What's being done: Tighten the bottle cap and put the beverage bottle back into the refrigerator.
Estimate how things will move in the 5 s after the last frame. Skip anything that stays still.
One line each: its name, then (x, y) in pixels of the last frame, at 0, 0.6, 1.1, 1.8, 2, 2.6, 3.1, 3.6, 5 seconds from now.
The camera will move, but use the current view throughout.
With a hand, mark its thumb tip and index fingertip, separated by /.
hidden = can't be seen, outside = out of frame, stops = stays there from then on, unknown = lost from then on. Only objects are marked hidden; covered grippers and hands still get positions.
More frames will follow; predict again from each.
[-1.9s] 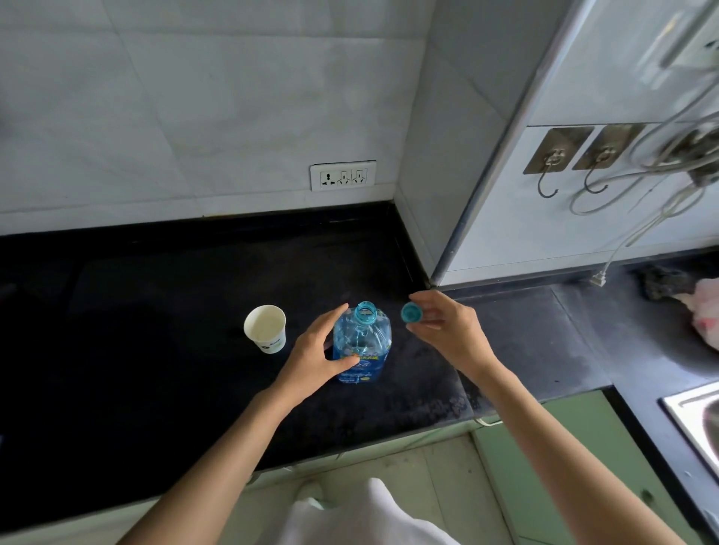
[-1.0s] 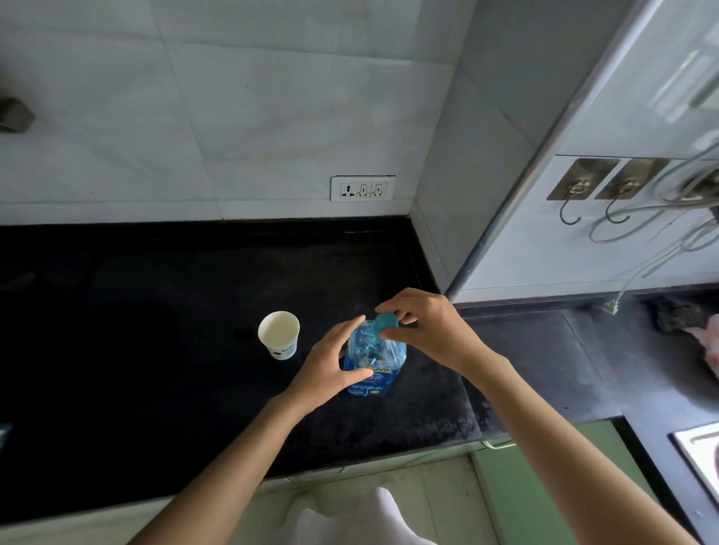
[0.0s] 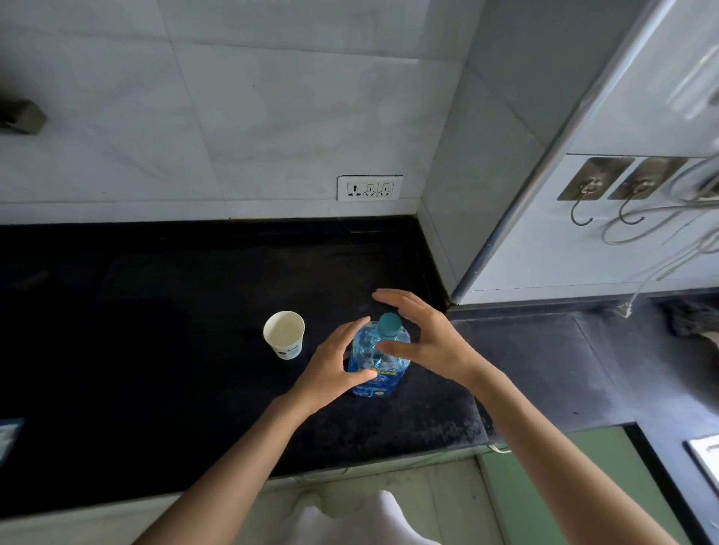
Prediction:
right hand: (377, 343)/(372, 297) (393, 330)/(382, 296) (391, 334)/(378, 302) (392, 330)/(385, 306) (383, 331)/(380, 303) (376, 330)/(396, 317) (379, 326)/(389, 312) (382, 335)/(389, 317) (380, 331)/(392, 320)

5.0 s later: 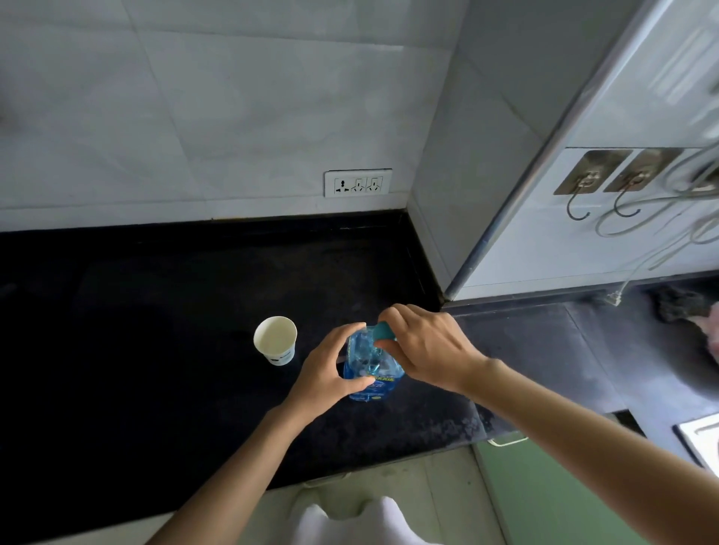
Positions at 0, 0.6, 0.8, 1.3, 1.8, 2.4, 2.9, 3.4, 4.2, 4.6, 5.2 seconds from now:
blue beverage bottle: (372, 365) (375, 366) (372, 366) (373, 367) (375, 365) (364, 360) (322, 337) (286, 464) hidden hidden hidden
teal bottle cap: (383, 331) (380, 335) (381, 334) (385, 334) (384, 332) (369, 324) (320, 269) (209, 388) hidden hidden hidden
left hand: (372, 378)/(365, 324) (372, 382)/(366, 328) (371, 380)/(367, 329) (371, 380)/(365, 327) (372, 383)/(359, 324) (358, 376)/(343, 321) (317, 350)/(285, 290) (283, 480)/(189, 442) unknown
right hand: (377, 338)/(388, 324) (376, 343)/(379, 321) (374, 340)/(382, 322) (375, 347)/(384, 319) (377, 394)/(391, 329) (372, 384)/(381, 327) (328, 359)/(336, 289) (293, 472)/(261, 390) unknown

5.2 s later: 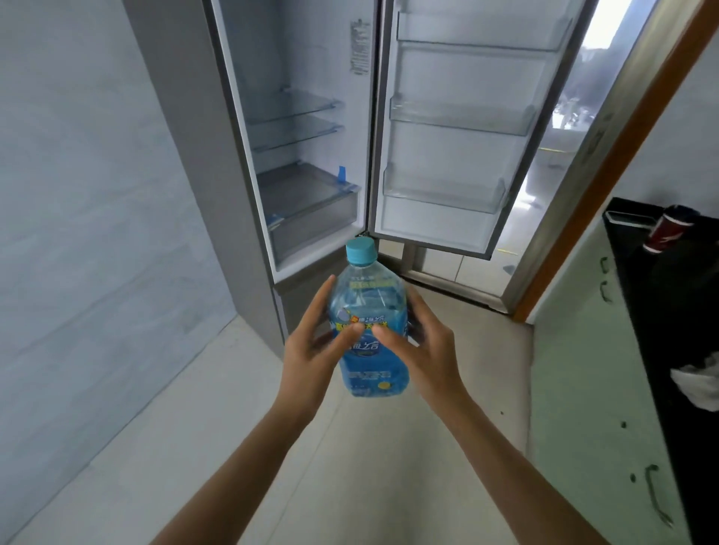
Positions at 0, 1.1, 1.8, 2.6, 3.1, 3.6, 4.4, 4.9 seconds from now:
blue beverage bottle: (370, 326) (343, 142) (310, 58) (273, 62) (271, 70) stops
teal bottle cap: (361, 249) (337, 87) (305, 5) (265, 17) (265, 25) stops
left hand: (358, 327)/(336, 278) (341, 129)/(324, 112) (311, 48)/(292, 28) (274, 48)/(259, 38) (269, 60)/(254, 42) (272, 56)/(252, 43) (298, 112)/(287, 108) (318, 133)/(307, 127)
right hand: (378, 323)/(389, 283) (350, 126)/(348, 116) (320, 43)/(313, 36) (277, 47)/(275, 36) (276, 57)/(273, 45) (275, 55)/(271, 53) (322, 98)/(321, 101) (350, 124)/(348, 123)

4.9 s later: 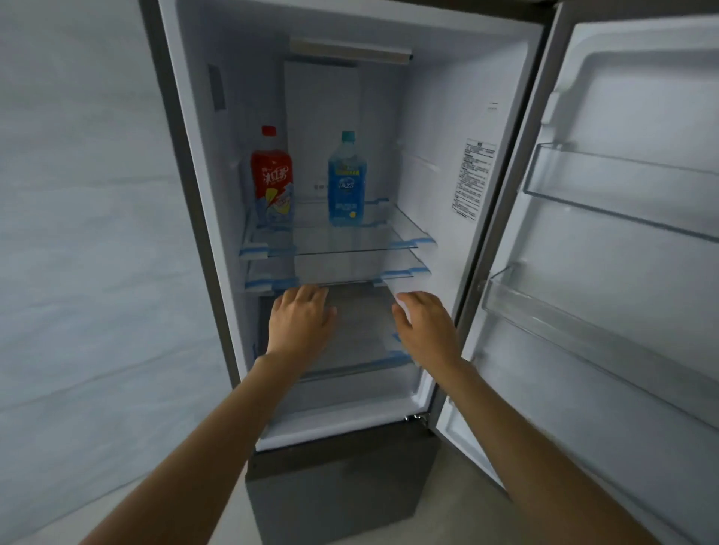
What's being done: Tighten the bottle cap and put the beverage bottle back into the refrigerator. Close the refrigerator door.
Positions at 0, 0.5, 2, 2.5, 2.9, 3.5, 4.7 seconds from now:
gray refrigerator door: (612, 281) (612, 281) (673, 317) (702, 356) (701, 419) (572, 467) (286, 278)
left hand: (330, 310)/(321, 292) (380, 416)/(376, 396) (682, 502)/(656, 459) outside outside outside (202, 487)/(221, 443)
right hand: (396, 306)/(400, 298) (487, 449)/(491, 426) outside outside outside outside (202, 409)/(199, 373)

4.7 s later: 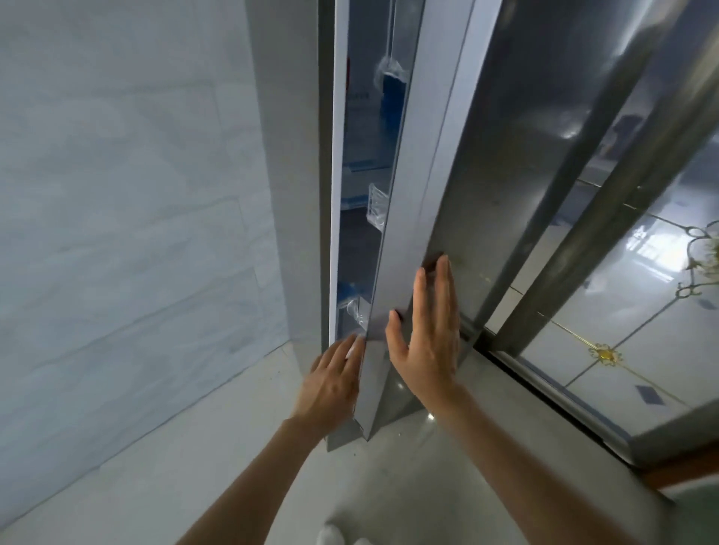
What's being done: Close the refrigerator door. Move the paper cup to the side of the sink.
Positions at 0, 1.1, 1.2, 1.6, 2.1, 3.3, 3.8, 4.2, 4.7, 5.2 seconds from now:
gray refrigerator door: (472, 174) (407, 148) (411, 150) (392, 195) (392, 195) hidden hidden hidden hidden hidden
left hand: (359, 379)/(361, 343) (306, 319)/(324, 292) (305, 319)/(323, 291) (297, 321)/(313, 302) (287, 367)/(302, 353) unknown
right hand: (393, 305)/(428, 265) (328, 237)/(346, 200) (328, 238)/(348, 201) (338, 271)/(361, 258) (357, 483)/(367, 486) unknown

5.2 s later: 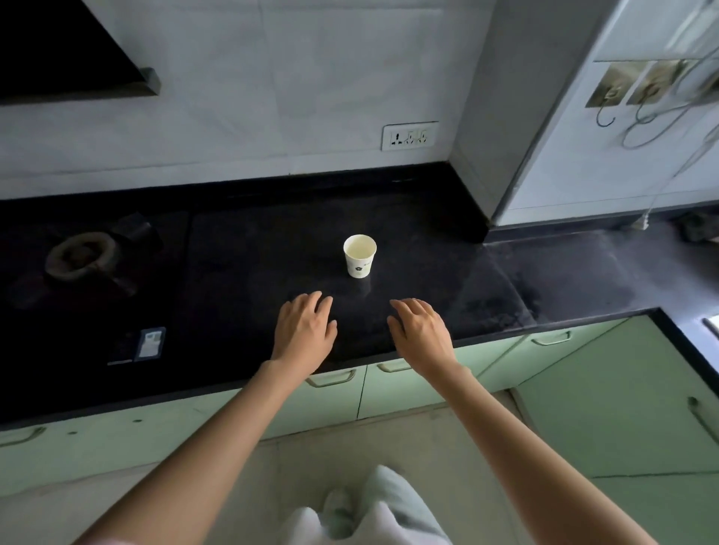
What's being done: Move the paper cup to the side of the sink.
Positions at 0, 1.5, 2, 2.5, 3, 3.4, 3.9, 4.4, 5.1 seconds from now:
white paper cup: (359, 255) (360, 252) (366, 242) (402, 270) (486, 328) (646, 412) outside outside outside
left hand: (327, 331)/(322, 308) (335, 290)/(323, 272) (355, 284)/(344, 257) (381, 311)/(377, 282) (451, 363)/(457, 333) (593, 441)/(599, 405) outside outside outside
right hand: (393, 319)/(397, 307) (354, 265)/(362, 246) (357, 258)/(369, 234) (384, 287)/(403, 261) (458, 345)/(486, 315) (610, 424)/(644, 397) outside outside outside

